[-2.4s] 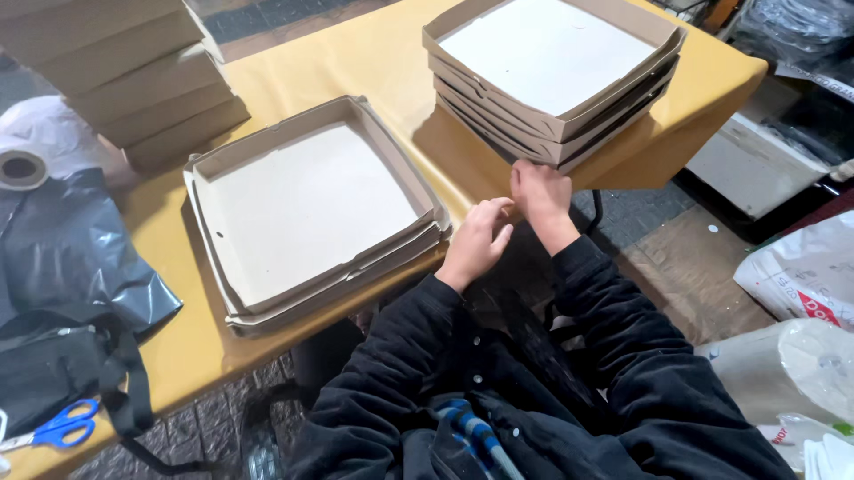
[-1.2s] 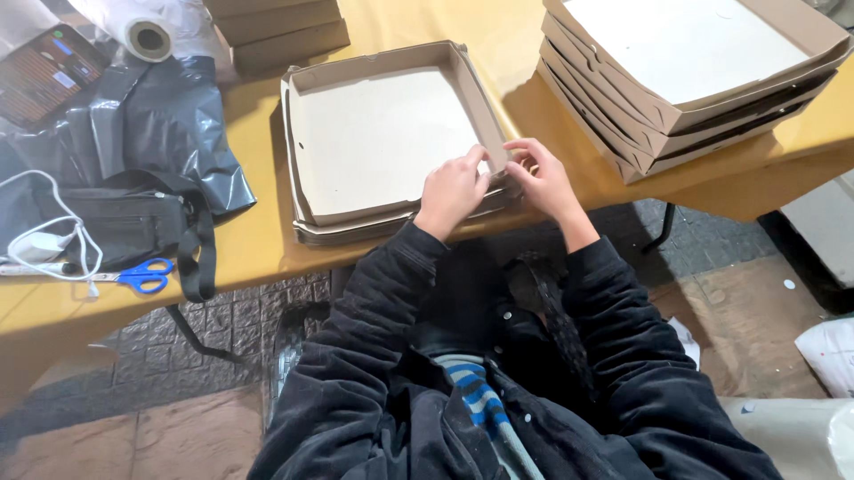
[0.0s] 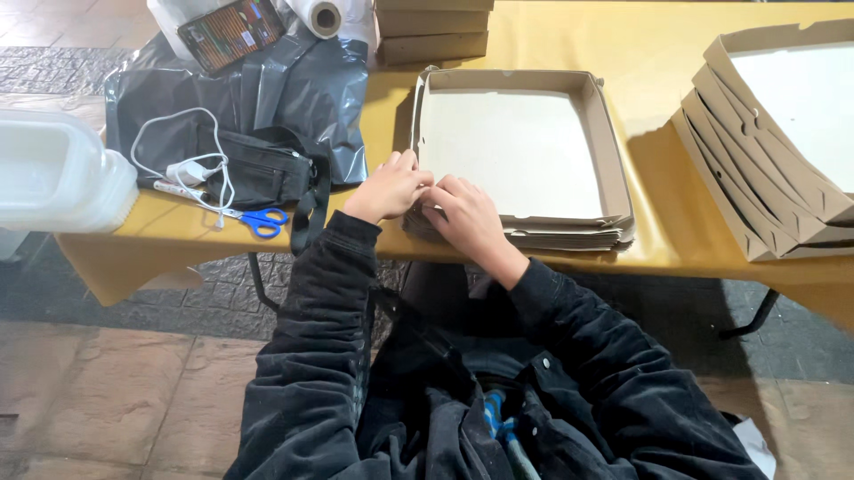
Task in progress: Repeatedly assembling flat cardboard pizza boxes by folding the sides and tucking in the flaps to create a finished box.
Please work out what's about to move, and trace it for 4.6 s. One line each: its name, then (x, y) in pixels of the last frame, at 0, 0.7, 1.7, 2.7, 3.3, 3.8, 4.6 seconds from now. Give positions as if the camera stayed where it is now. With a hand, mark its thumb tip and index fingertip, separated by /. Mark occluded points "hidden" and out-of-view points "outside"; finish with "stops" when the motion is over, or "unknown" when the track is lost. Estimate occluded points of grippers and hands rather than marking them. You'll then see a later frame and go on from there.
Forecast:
cardboard pizza box tray: (514, 151) (495, 172) (513, 174) (515, 141) stops
left hand: (425, 190)/(424, 188) (381, 150)/(399, 144) (477, 266)/(481, 264) (611, 192)/(621, 179) (503, 179)/(507, 172) (406, 184)/(422, 195) (430, 193)/(437, 195)
right hand: (428, 214)/(427, 201) (467, 266)/(459, 259) (658, 183)/(665, 167) (631, 178)/(632, 158) (637, 177)/(637, 164) (455, 213)/(450, 199) (429, 216)/(428, 207)

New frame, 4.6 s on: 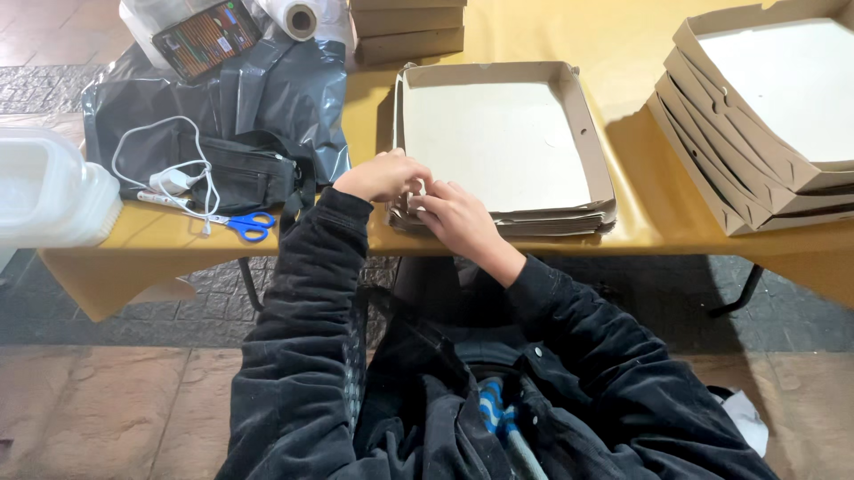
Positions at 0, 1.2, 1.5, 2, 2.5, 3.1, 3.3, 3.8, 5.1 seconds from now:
left hand: (418, 192)/(425, 194) (447, 210)/(418, 177) (447, 206)/(418, 171) (447, 143)/(447, 119) (448, 116)/(437, 88) (449, 116)/(436, 89) (449, 115)/(436, 89) (448, 113)/(435, 87) (447, 152)/(427, 128)
right hand: (418, 215)/(417, 206) (549, 213)/(553, 182) (551, 206)/(554, 181) (544, 137)/(530, 131) (545, 99)/(540, 80) (553, 99)/(551, 73) (560, 98)/(557, 72) (562, 84)/(555, 65) (545, 123)/(549, 97)

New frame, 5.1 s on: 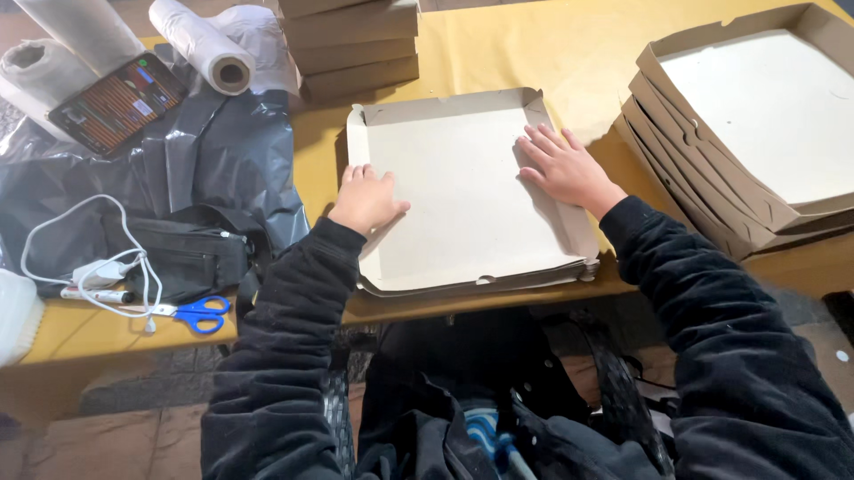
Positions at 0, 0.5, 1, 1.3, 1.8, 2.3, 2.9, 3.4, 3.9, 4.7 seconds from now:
cardboard pizza box tray: (464, 192) (461, 202) (462, 214) (458, 216) (466, 211) (501, 256) (501, 256) (501, 256) (501, 256) hidden
cardboard pizza box tray: (765, 112) (765, 112) (765, 112) (765, 112) (765, 112) (800, 118) (804, 112) (817, 86) (514, 119) (449, 184)
left hand: (415, 203)/(390, 175) (432, 264)/(395, 229) (434, 268)/(396, 228) (433, 267)/(396, 228) (433, 264)/(403, 232) (545, 298)/(543, 276) (567, 332)/(571, 309) (546, 327)/(551, 306) (558, 323)/(567, 311) (558, 242)/(558, 233)
right hand: (517, 170)/(517, 139) (523, 249)/(522, 216) (525, 259)/(521, 226) (529, 255)/(525, 226) (602, 220)/(604, 205) (767, 183)/(777, 167) (804, 187)/(775, 185) (815, 158)/(841, 133) (628, 230)/(638, 208) (567, 263)/(568, 246)

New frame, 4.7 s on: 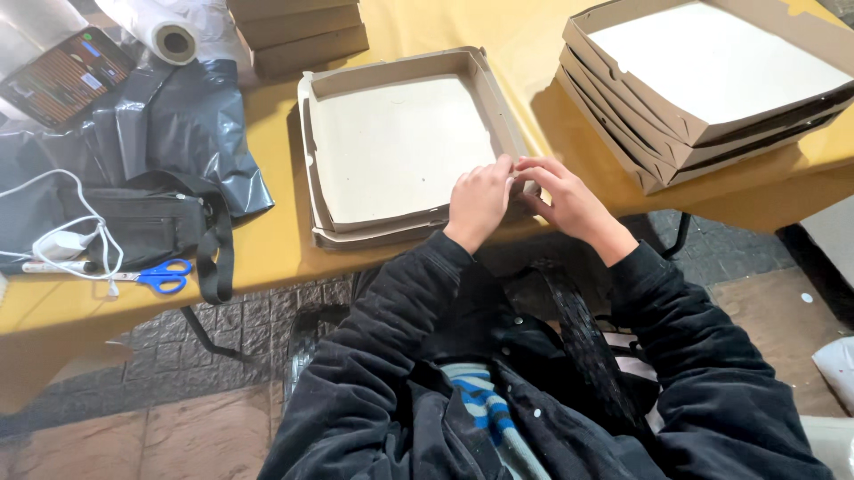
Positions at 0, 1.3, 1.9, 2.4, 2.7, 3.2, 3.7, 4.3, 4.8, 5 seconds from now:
cardboard pizza box tray: (407, 144) (401, 147) (396, 165) (410, 162) (409, 143) (407, 148) (410, 150) (398, 149) (403, 141) (409, 136)
left hand: (510, 183)/(509, 174) (331, 203)/(339, 213) (284, 186)/(316, 178) (273, 190)/(290, 192) (314, 205)/(326, 217) (342, 207)/(355, 197) (357, 258)/(352, 220) (436, 254)/(435, 231) (506, 229)/(516, 175) (499, 234)/(513, 181)
right hand: (516, 198)/(515, 180) (350, 232)/(348, 221) (379, 252)/(368, 255) (490, 232)/(487, 232) (538, 172)/(529, 163) (517, 176)/(512, 154) (524, 165)/(532, 152) (509, 180)/(499, 159) (509, 190)/(502, 157) (521, 183)/(522, 163)

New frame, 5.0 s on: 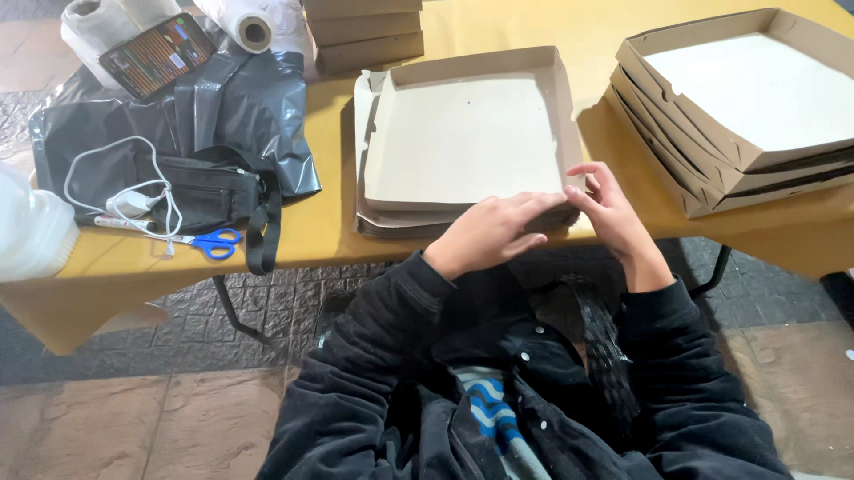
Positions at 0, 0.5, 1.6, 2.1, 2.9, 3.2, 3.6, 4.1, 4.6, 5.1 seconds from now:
cardboard pizza box tray: (467, 133) (475, 133) (462, 149) (458, 145) (460, 148) (464, 146) (468, 151) (468, 151) (468, 151) hidden
cardboard pizza box tray: (745, 87) (745, 87) (745, 87) (745, 87) (745, 87) (745, 87) (799, 87) (821, 74) (607, 54) (462, 138)
left hand: (544, 236)/(564, 186) (376, 188)/(381, 197) (402, 218)/(382, 178) (412, 204)/(383, 178) (418, 214)/(380, 179) (429, 209)/(406, 179) (535, 233)/(538, 213) (540, 242)/(548, 225) (507, 226)/(511, 203) (479, 211)/(481, 192)
right hand: (569, 191)/(571, 173) (588, 173)/(586, 146) (567, 185)/(563, 159) (516, 191)/(525, 169) (528, 201)/(532, 175) (575, 191)/(582, 167) (762, 143)/(794, 129) (765, 129)/(772, 138) (661, 144)/(670, 143) (561, 178)/(563, 176)

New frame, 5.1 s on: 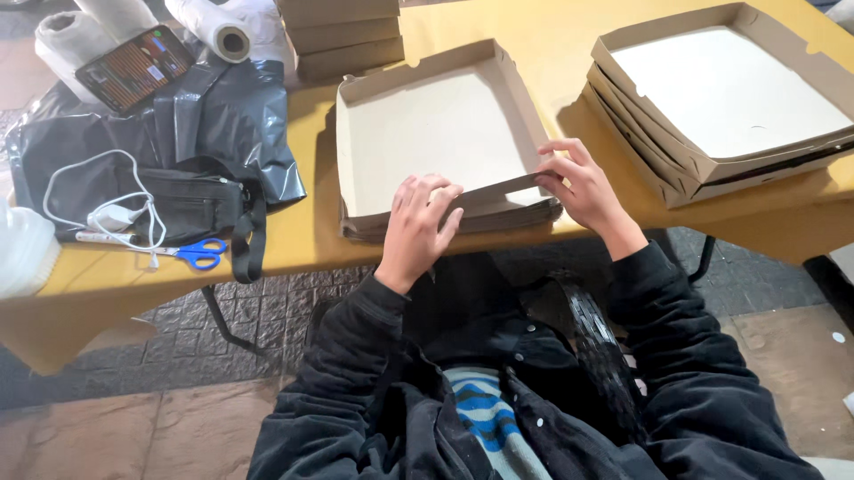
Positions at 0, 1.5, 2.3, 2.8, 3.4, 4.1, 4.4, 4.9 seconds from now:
left hand: (459, 210)/(460, 190) (497, 189)/(494, 176) (353, 193)/(360, 205) (365, 197)/(369, 202) (363, 196)/(366, 199) (357, 196)/(371, 207) (369, 198)/(375, 203) (360, 156)/(368, 158)
right hand: (538, 173)/(540, 171) (551, 180)/(544, 163) (396, 217)/(389, 205) (396, 217)/(393, 213) (396, 216)/(390, 211) (398, 214)/(391, 211) (402, 217)/(391, 215) (414, 214)/(399, 217)

